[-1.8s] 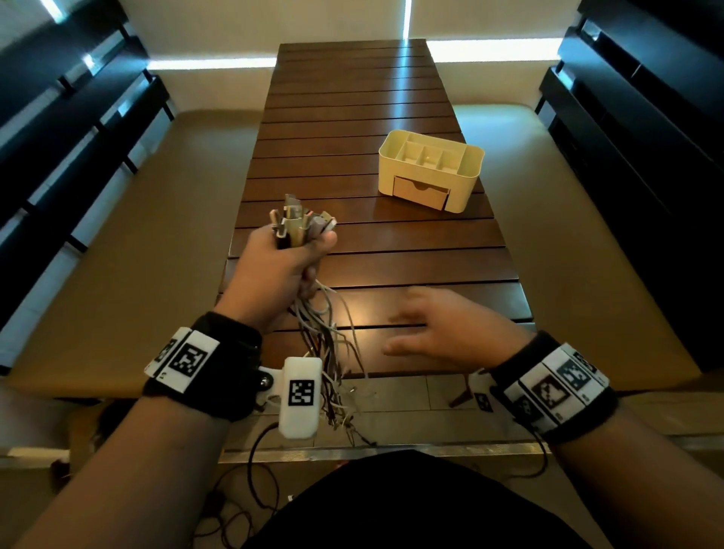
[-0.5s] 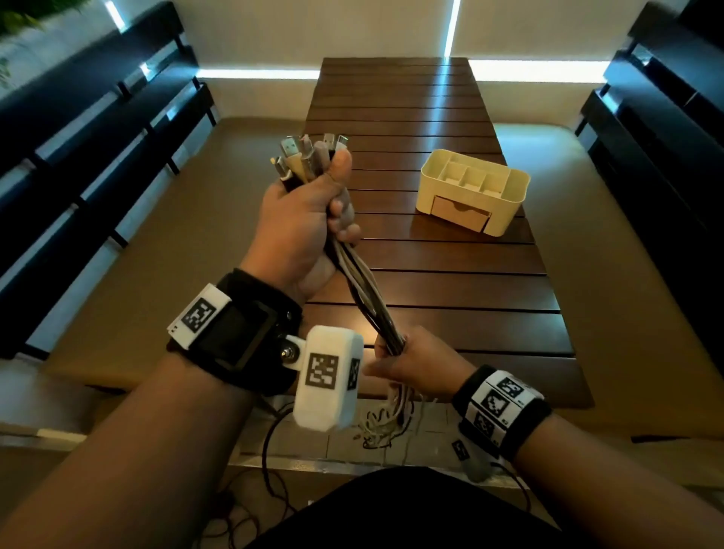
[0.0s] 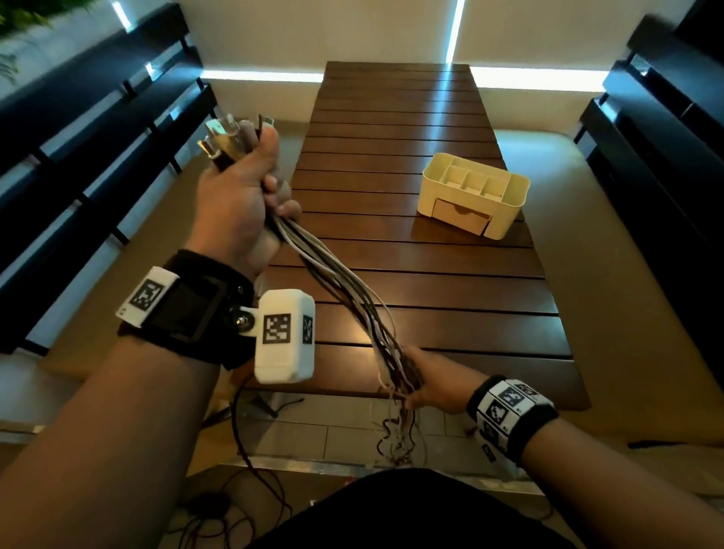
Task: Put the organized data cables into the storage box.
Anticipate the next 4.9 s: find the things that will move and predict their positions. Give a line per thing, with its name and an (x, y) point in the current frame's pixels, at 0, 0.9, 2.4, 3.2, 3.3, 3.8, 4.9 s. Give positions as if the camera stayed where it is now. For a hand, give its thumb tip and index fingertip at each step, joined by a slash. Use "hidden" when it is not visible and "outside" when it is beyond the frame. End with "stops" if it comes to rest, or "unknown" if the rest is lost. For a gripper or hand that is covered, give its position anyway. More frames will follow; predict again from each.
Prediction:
bundle of data cables: (326, 269) (328, 255) (408, 209) (311, 87) (292, 62) outside (313, 210)
left hand: (275, 133)/(273, 153) (342, 137)/(333, 158) (401, 230)/(390, 198) (257, 101)/(226, 73) (231, 81)/(198, 48) outside (265, 212)/(249, 188)
right hand: (401, 409)/(391, 362) (310, 296)/(303, 205) (396, 228)/(396, 207) (376, 173)/(378, 158) (363, 138)/(366, 123) outside (357, 272)/(370, 283)

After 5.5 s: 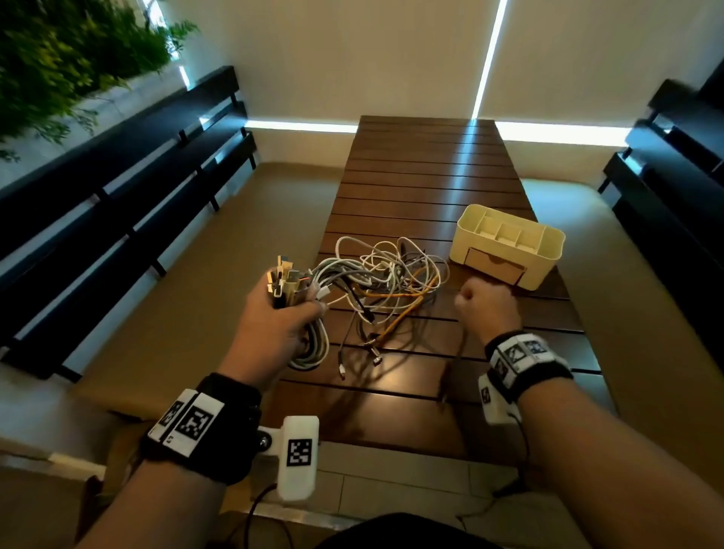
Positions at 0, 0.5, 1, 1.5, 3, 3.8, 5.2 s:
bundle of data cables: (364, 283) (363, 301) (366, 306) (365, 300) (381, 316) (386, 293) (408, 303)
left hand: (323, 305)/(311, 285) (330, 325)/(317, 300) (337, 327)/(320, 313) (343, 326)/(331, 300) (351, 234)/(331, 238) (362, 222)/(358, 228) (379, 270)/(378, 271)
right hand: (457, 301)/(460, 307) (453, 307)/(454, 291) (404, 326)/(402, 327) (409, 313)/(402, 306) (455, 285)/(446, 266) (391, 306)/(400, 308) (429, 316)/(420, 291)

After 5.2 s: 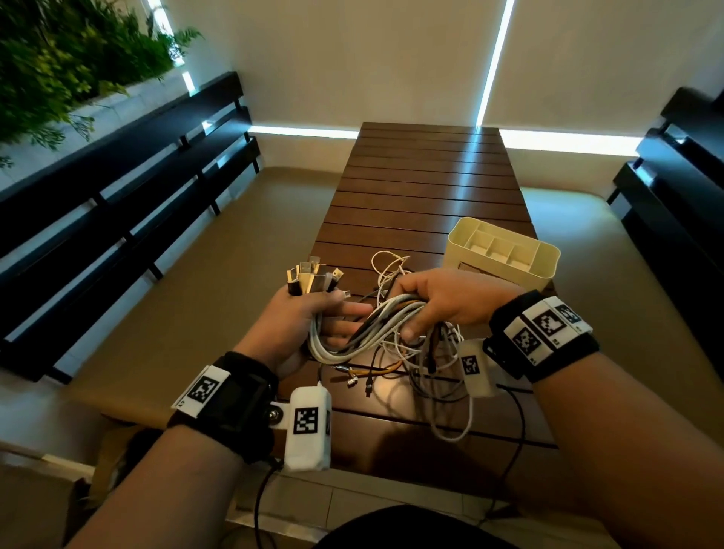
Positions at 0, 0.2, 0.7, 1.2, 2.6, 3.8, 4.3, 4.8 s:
bundle of data cables: (373, 328) (369, 330) (365, 336) (362, 334) (352, 322) (348, 307) (366, 296) (350, 313)
left hand: (345, 292)/(343, 293) (339, 292)/(333, 293) (357, 308)/(364, 316) (353, 304)/(364, 303) (352, 348)/(332, 353) (359, 293)/(370, 274) (393, 316)/(407, 296) (360, 278)/(364, 272)
right hand: (393, 343)/(388, 315) (392, 323)/(385, 308) (367, 307)/(373, 285) (375, 293)/(377, 311) (382, 315)/(382, 308) (386, 268)/(364, 290) (386, 267)/(357, 283) (392, 316)/(383, 313)

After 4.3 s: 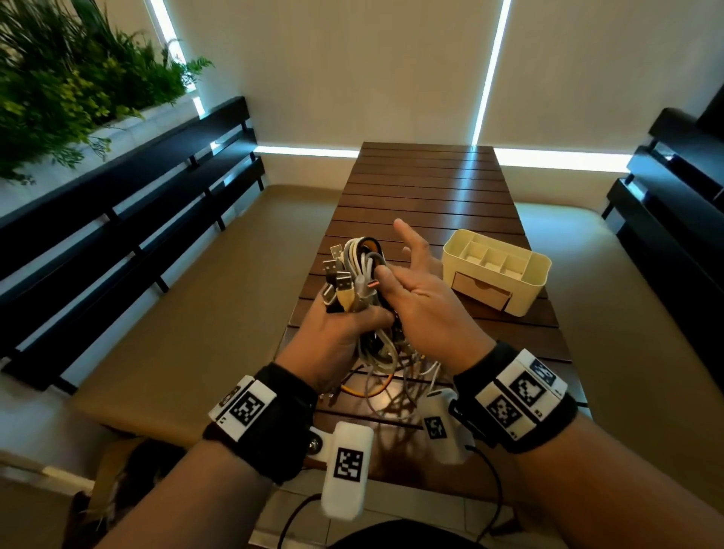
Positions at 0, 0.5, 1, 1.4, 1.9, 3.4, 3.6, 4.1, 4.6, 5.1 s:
bundle of data cables: (362, 294) (347, 311) (331, 307) (318, 301) (331, 303) (323, 321) (313, 325) (318, 319) (308, 316) (299, 308)
left hand: (386, 313)/(398, 294) (356, 277)/(360, 273) (326, 268)/(329, 268) (300, 255)/(301, 257) (322, 260)/(324, 256) (326, 273)/(330, 244) (311, 266)/(321, 243) (277, 259)/(274, 251) (277, 254)/(268, 250) (260, 244)/(249, 242)
right hand: (380, 268)/(354, 283) (387, 316)/(378, 313) (417, 326)/(424, 322) (461, 328)/(462, 327) (396, 318)/(382, 301) (341, 340)/(337, 327) (376, 350)/(379, 348) (425, 375)/(417, 327) (385, 339)/(382, 343) (400, 356)/(400, 366)

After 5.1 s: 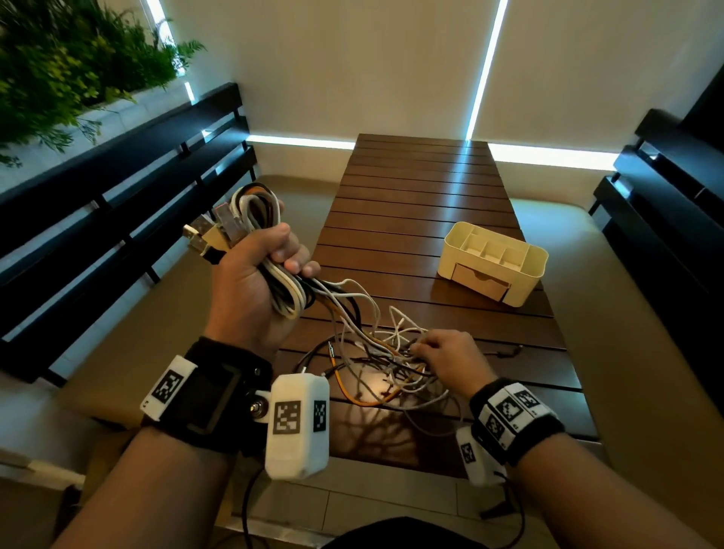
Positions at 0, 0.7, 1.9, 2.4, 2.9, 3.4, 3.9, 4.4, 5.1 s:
bundle of data cables: (317, 294) (330, 313) (377, 348) (371, 342) (386, 337) (411, 334) (408, 337) (405, 336) (411, 330)
left hand: (288, 228)/(277, 225) (332, 254)/(323, 253) (377, 338)/(397, 324) (371, 325)/(386, 321) (387, 314)/(399, 312) (413, 311)/(427, 305) (419, 321)/(434, 308) (417, 309)/(432, 301) (436, 313)/(441, 297)
right hand: (410, 343)/(410, 353) (370, 332)/(374, 223) (391, 302)/(390, 302) (404, 293)/(407, 294) (428, 307)/(442, 295) (447, 304)/(434, 298) (434, 315)/(421, 297) (423, 329)/(411, 308) (440, 327)/(452, 330)

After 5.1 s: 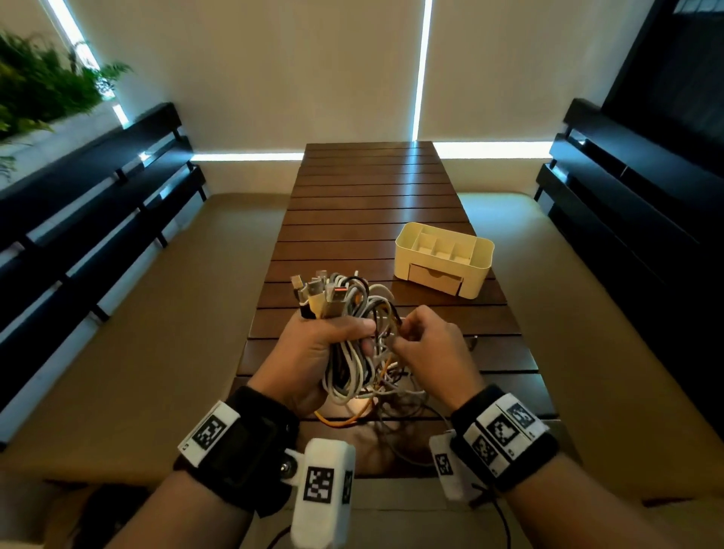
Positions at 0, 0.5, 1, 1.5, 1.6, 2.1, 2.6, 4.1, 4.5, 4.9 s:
bundle of data cables: (356, 342) (353, 340) (349, 333) (351, 317) (353, 319) (349, 326) (337, 315) (359, 312) (344, 309) (342, 306)
left hand: (372, 324)/(376, 306) (358, 321)/(361, 306) (368, 324)/(370, 309) (348, 323)/(355, 299) (352, 337)/(352, 331) (364, 333)/(360, 325) (340, 312)/(342, 288) (380, 308)/(378, 288) (357, 290)/(343, 275) (349, 282)/(331, 265)
right hand: (389, 333)/(401, 334) (455, 308)/(459, 300) (371, 320)/(363, 302) (406, 309)/(400, 310) (415, 304)/(409, 305) (377, 306)/(367, 244) (389, 299)/(369, 305) (384, 273)/(362, 261) (367, 332)/(366, 330) (376, 324)/(371, 319)

